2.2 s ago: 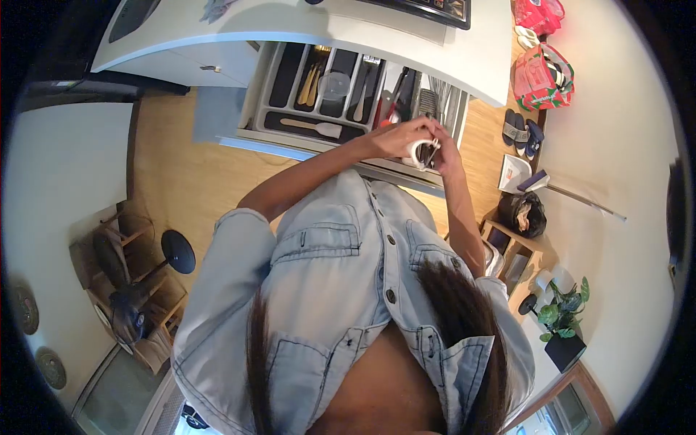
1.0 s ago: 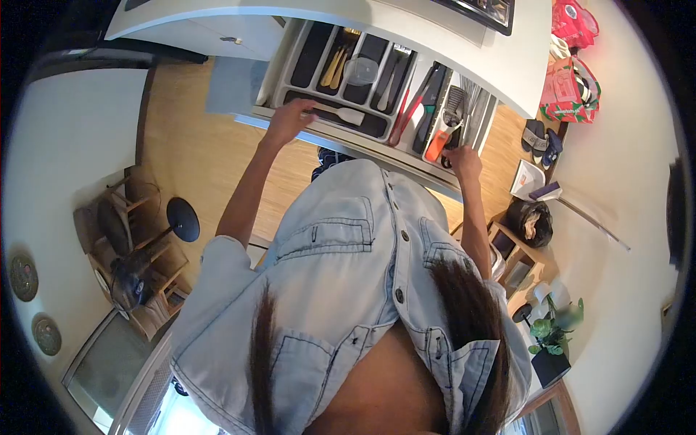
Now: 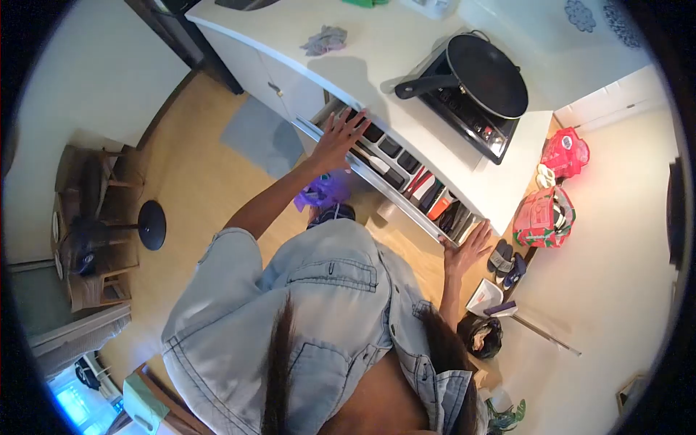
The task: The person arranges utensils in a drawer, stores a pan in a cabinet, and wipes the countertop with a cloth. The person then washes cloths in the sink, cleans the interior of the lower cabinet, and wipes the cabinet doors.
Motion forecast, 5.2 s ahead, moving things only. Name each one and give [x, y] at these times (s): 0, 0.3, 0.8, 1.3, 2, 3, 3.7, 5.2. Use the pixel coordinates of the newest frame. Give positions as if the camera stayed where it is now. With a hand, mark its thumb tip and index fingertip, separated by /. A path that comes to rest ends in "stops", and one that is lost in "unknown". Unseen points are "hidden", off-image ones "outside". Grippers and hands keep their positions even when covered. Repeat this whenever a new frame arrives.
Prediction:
cutlery drawer: [397, 179] [400, 159] [394, 157] stops
purple plastic bag: [318, 192] [318, 192] [318, 192] [318, 192] [314, 177] [269, 156] [201, 112] [210, 108]
left hand: [349, 169]/[370, 122] [371, 146]/[376, 109] [345, 146]/[347, 133] [270, 244]/[266, 241] [267, 226]/[263, 213] [207, 165]/[207, 161] [185, 190]/[186, 191] [254, 80]/[258, 67]
right hand: [441, 234]/[483, 221] [461, 213]/[490, 208] [411, 213]/[417, 198] [344, 202]/[344, 196] [307, 172]/[311, 177] [259, 140]/[264, 137] [190, 98]/[193, 99] [336, 115]/[340, 98]

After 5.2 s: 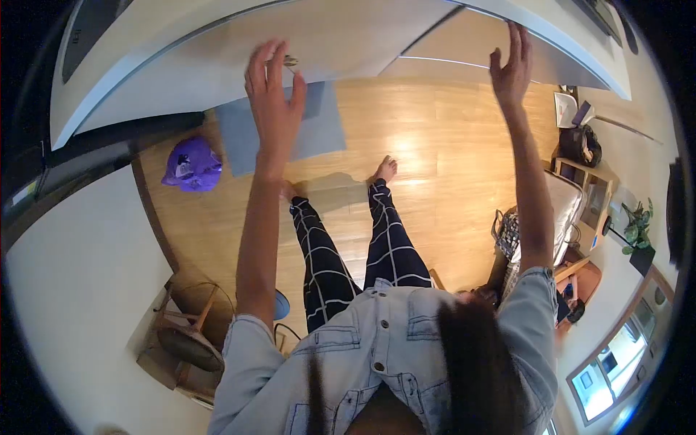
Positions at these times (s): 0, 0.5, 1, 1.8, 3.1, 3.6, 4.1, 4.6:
deep pot drawer: [446, 70] [446, 70] [446, 70] [449, 74] [465, 76] [449, 60] [451, 76] [444, 98]
left hand: [297, 72]/[287, 44] [385, 117]/[392, 92] [421, 80]/[425, 59] [428, 79]/[428, 59] [468, 77]/[463, 63] [476, 75]/[473, 69] [473, 101]/[470, 96] [470, 133]/[469, 129]
right hand: [499, 47]/[509, 24] [448, 79]/[457, 58] [483, 86]/[486, 65] [484, 80]/[489, 62] [476, 95]/[467, 95] [469, 78]/[458, 70] [470, 96]/[462, 90] [470, 116]/[464, 112]

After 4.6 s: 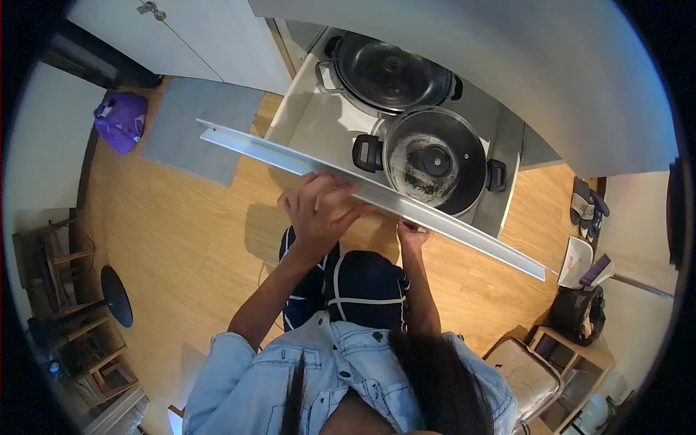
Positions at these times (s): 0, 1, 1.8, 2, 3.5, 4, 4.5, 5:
deep pot drawer: [386, 163] [401, 171] stops
left hand: [366, 209]/[351, 188] [197, 379]/[188, 349] unknown

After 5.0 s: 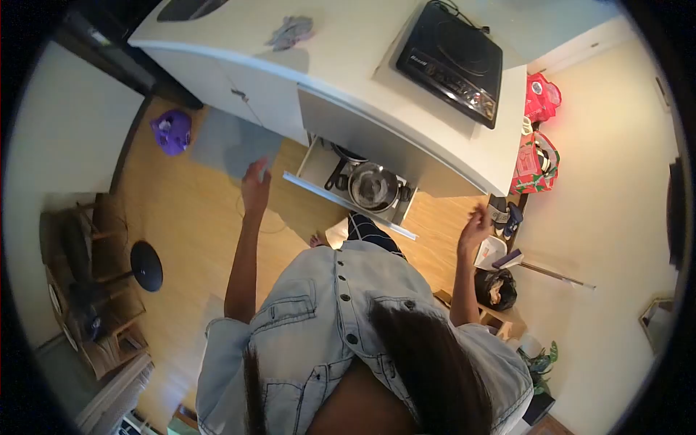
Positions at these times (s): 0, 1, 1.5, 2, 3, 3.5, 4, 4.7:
lilac and gray cloth: [290, 33] [296, 27] [426, 16] [510, 150] [518, 64] [500, 131] [373, 72] outside
left hand: [269, 171]/[266, 156] [283, 44]/[285, 31] [417, 5]/[417, 7] [477, 132]/[476, 126] [417, 48]/[403, 35] [411, 44]/[397, 29] [270, 19]/[269, 8] outside
right hand: [478, 210]/[478, 205] [510, 168]/[516, 171] [458, 69]/[463, 58] [545, 154]/[539, 153] [494, 59]/[495, 47] [493, 128]/[498, 109] [370, 83]/[403, 83] outside

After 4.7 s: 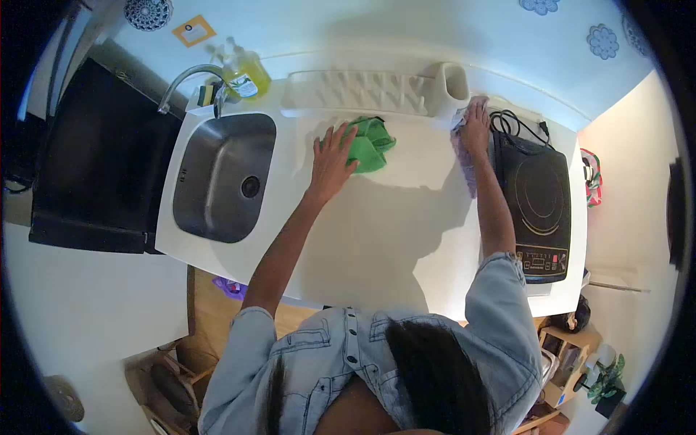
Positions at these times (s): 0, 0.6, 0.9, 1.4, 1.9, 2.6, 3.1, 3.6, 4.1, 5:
lilac and gray cloth: [465, 147] [433, 187] [428, 204] [428, 204] [428, 204] [467, 118] [413, 102] [277, 130] [313, 117] [445, 215]
green cloth: [368, 144] [311, 216] [273, 203] [227, 195] stops
white plastic dish rack: [375, 94] [375, 94] [375, 94] [301, 138] [255, 171] [196, 188] [182, 207] [185, 198] [250, 108] [373, 105]
left hand: [355, 159]/[354, 131] [299, 212]/[303, 200] [255, 198]/[261, 189] [204, 188]/[198, 172] [232, 160]/[232, 139] [189, 157]/[204, 150] [174, 174]/[183, 160] [171, 164]/[180, 151] [192, 123]/[198, 111] [330, 132]/[339, 115]
right hand: [467, 115]/[475, 103] [433, 171]/[450, 156] [445, 99]/[486, 89] [342, 129]/[372, 89] [209, 194]/[187, 156] [468, 100]/[492, 105] [405, 82]/[436, 81] [268, 143]/[272, 117] [299, 115]/[313, 99] [440, 212]/[467, 205]

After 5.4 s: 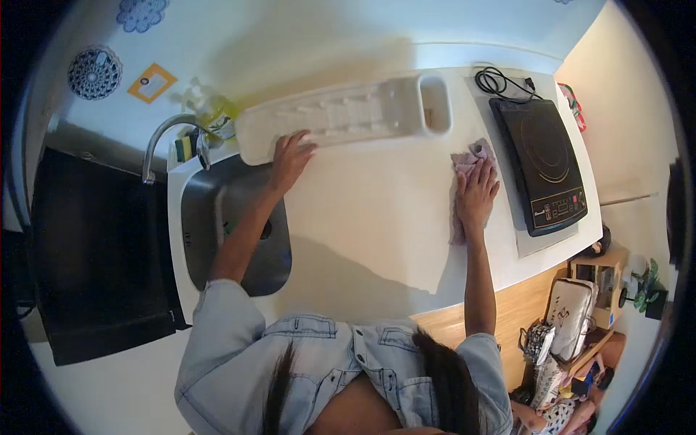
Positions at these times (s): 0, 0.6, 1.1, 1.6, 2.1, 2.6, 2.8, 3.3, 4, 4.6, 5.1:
lilac and gray cloth: [471, 176] [458, 159] [378, 143] [282, 303] [228, 253] [191, 212] [227, 226] [260, 210] [262, 210] [269, 222] [275, 227]
white plastic dish rack: [346, 115] [322, 148] [208, 267] [154, 294] [155, 282] [176, 260] [176, 242] [177, 245] [178, 246] [178, 246] [180, 230]
left hand: [311, 156]/[315, 145] [295, 204]/[296, 194] [227, 316]/[217, 309] [177, 341]/[165, 338] [178, 337]/[167, 334] [187, 284]/[180, 279] [188, 261]/[181, 257] [189, 260]/[174, 257] [189, 156]/[196, 159] [181, 159]/[178, 148] [167, 174]/[162, 161]
right hand: [463, 175]/[484, 162] [445, 151]/[456, 135] [370, 136]/[382, 116] [313, 308]/[289, 304] [179, 261]/[170, 254] [202, 201]/[205, 194] [227, 200]/[235, 202] [272, 172]/[274, 165] [268, 184]/[272, 187] [273, 199]/[279, 197] [280, 203]/[282, 202]

